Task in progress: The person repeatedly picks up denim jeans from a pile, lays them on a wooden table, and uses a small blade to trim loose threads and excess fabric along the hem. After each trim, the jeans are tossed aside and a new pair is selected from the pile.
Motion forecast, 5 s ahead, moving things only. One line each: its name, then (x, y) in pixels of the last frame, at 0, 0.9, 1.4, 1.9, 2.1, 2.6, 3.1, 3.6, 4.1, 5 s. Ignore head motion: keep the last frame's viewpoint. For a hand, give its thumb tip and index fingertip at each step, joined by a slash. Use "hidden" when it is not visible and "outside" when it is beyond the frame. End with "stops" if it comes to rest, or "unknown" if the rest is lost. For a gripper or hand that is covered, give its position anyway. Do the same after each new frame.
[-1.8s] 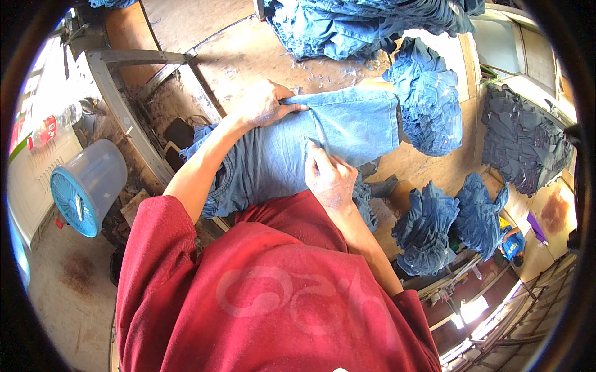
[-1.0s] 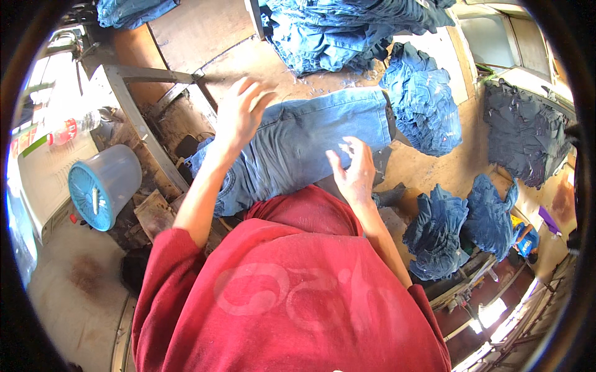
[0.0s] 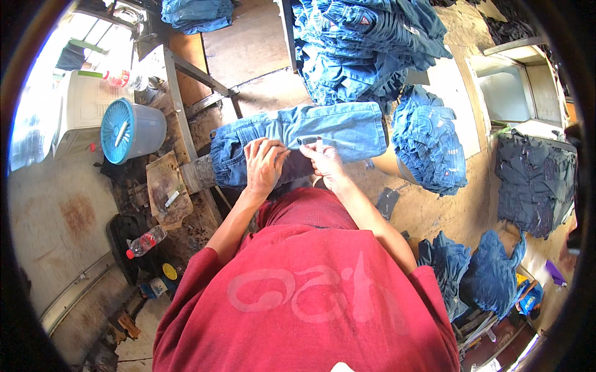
blue denim shorts: (296, 135) (296, 135) (298, 133) (299, 134) (299, 136) (300, 132) (301, 135) (313, 128) (310, 128) (303, 135)
small blade: (312, 146) (319, 152) (320, 152) (314, 160) (314, 161) (321, 164) (293, 155) hidden hidden (317, 167)
left hand: (286, 152)/(283, 149) (297, 159)/(295, 153) (291, 159)/(291, 153) (299, 157)/(299, 156) (299, 156)/(298, 160) (293, 154)/(293, 162) (285, 152)/(285, 157) (289, 137)/(285, 144) (284, 136)/(284, 146) (297, 161)/(294, 166)
right hand: (305, 145)/(306, 149) (304, 153)/(304, 156) (305, 153)/(304, 154) (306, 162)/(309, 163) (306, 162)/(310, 164) (308, 161)/(309, 164) (292, 159)/(294, 157) (298, 147)/(303, 158) (300, 148)/(303, 153) (309, 160)/(316, 171)

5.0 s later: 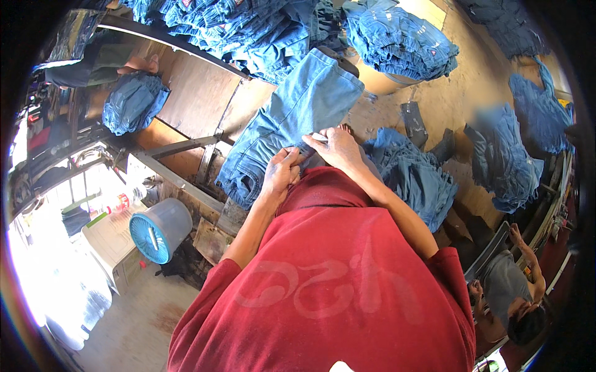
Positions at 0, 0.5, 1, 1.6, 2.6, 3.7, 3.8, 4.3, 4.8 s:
small blade: (318, 138) (324, 145) (328, 139) (326, 146) (331, 140) (329, 142) (329, 141) (331, 132) (295, 153)
left hand: (296, 148)/(298, 153) (297, 150)/(300, 153) (295, 150)/(302, 155) (305, 149)/(305, 153) (305, 151)/(304, 157) (299, 157)/(300, 164) (301, 156)/(302, 163) (295, 168)/(288, 136) (287, 170)/(294, 140)
right hand: (306, 138)/(321, 141) (310, 146)/(315, 146) (311, 144)/(313, 148) (312, 148)/(317, 146) (317, 140)/(333, 145) (317, 142)/(326, 147) (317, 142)/(326, 147) (327, 138)/(334, 130) (305, 161)/(302, 155)

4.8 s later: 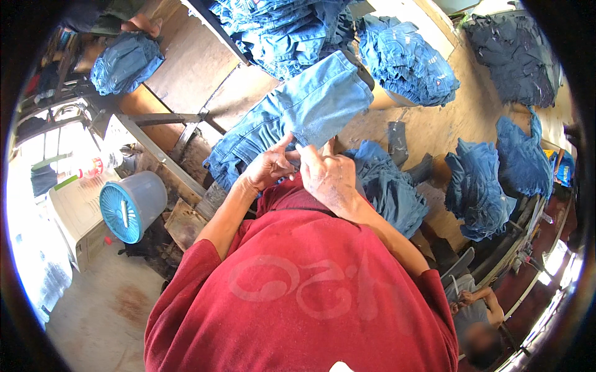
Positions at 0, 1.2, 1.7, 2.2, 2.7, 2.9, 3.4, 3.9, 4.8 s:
small blade: (300, 148) (294, 153) (319, 128) (309, 134) (339, 117) (326, 131) (306, 149) (294, 162) (365, 92)
left hand: (286, 164)/(296, 135) (287, 162)/(304, 134) (292, 171)/(300, 138) (291, 171)/(298, 138) (299, 148)/(306, 154) (302, 161)/(307, 149) (296, 177)/(296, 140) (295, 174)/(295, 141) (273, 141)/(266, 127)
right hand: (308, 158)/(307, 151) (306, 159)/(300, 152) (320, 134)/(322, 136) (320, 130)/(325, 132) (340, 126)/(341, 121) (335, 137)/(335, 132) (312, 158)/(310, 150) (310, 167)/(306, 159) (357, 93)/(366, 86)

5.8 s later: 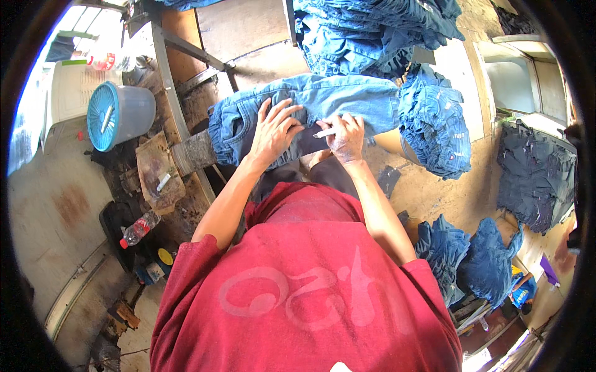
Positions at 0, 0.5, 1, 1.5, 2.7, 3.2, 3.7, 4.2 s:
blue denim shorts: (303, 110) (303, 116) (309, 115) (319, 111) (363, 78) (323, 106) (296, 124) (274, 131)
small blade: (324, 133) (376, 128) (399, 129) (401, 117) (360, 122) (255, 130) (407, 114) (377, 103)
left hand: (301, 129)/(296, 125) (239, 121)/(223, 115) (243, 157)/(229, 158) (237, 117)/(239, 111) (290, 48)/(306, 44) (211, 65)/(242, 65) (234, 159)/(236, 139) (227, 158)/(224, 141)
right hand: (319, 125)/(326, 124) (358, 123)/(361, 124) (389, 131)/(401, 131) (394, 122)/(396, 122) (364, 134)/(370, 132) (264, 150)/(269, 142) (390, 106)/(404, 116) (348, 106)/(367, 111)

